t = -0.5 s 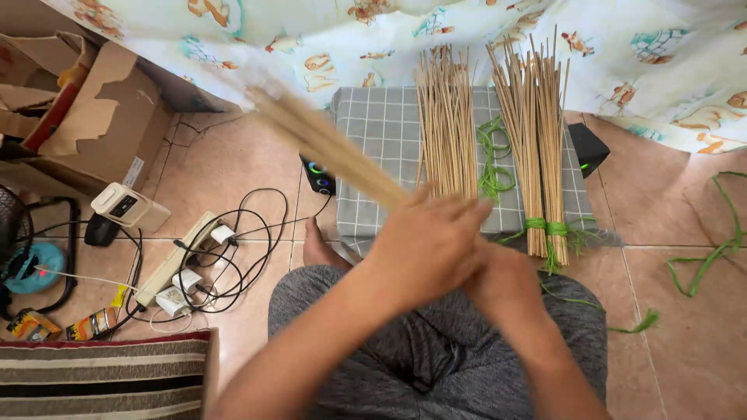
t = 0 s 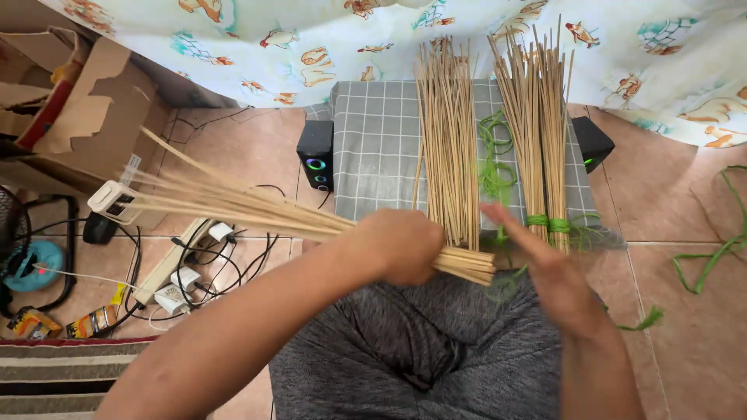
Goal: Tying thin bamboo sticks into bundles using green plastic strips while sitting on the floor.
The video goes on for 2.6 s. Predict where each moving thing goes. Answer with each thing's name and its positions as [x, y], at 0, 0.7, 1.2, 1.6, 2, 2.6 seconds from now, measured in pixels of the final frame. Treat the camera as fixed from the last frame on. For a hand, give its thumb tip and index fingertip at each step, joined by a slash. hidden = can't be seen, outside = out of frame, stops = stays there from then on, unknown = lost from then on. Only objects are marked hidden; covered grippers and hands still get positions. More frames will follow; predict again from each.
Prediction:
bundle of thin bamboo sticks: [321, 228] [338, 246] [335, 261] [318, 250] [302, 215] [303, 226]
green plastic strip: [500, 237] [480, 241] [476, 246] [480, 183] [499, 277] [475, 286]
left hand: [420, 271]/[414, 258] [433, 275]/[429, 264] [471, 298]/[433, 278] [441, 267]/[433, 255] [452, 267]/[439, 269] [438, 268]/[425, 274]
right hand: [525, 258]/[483, 207] [614, 234]/[482, 217] [599, 243]/[462, 233] [470, 277]/[475, 236] [506, 244]/[494, 233] [496, 259]/[483, 245]

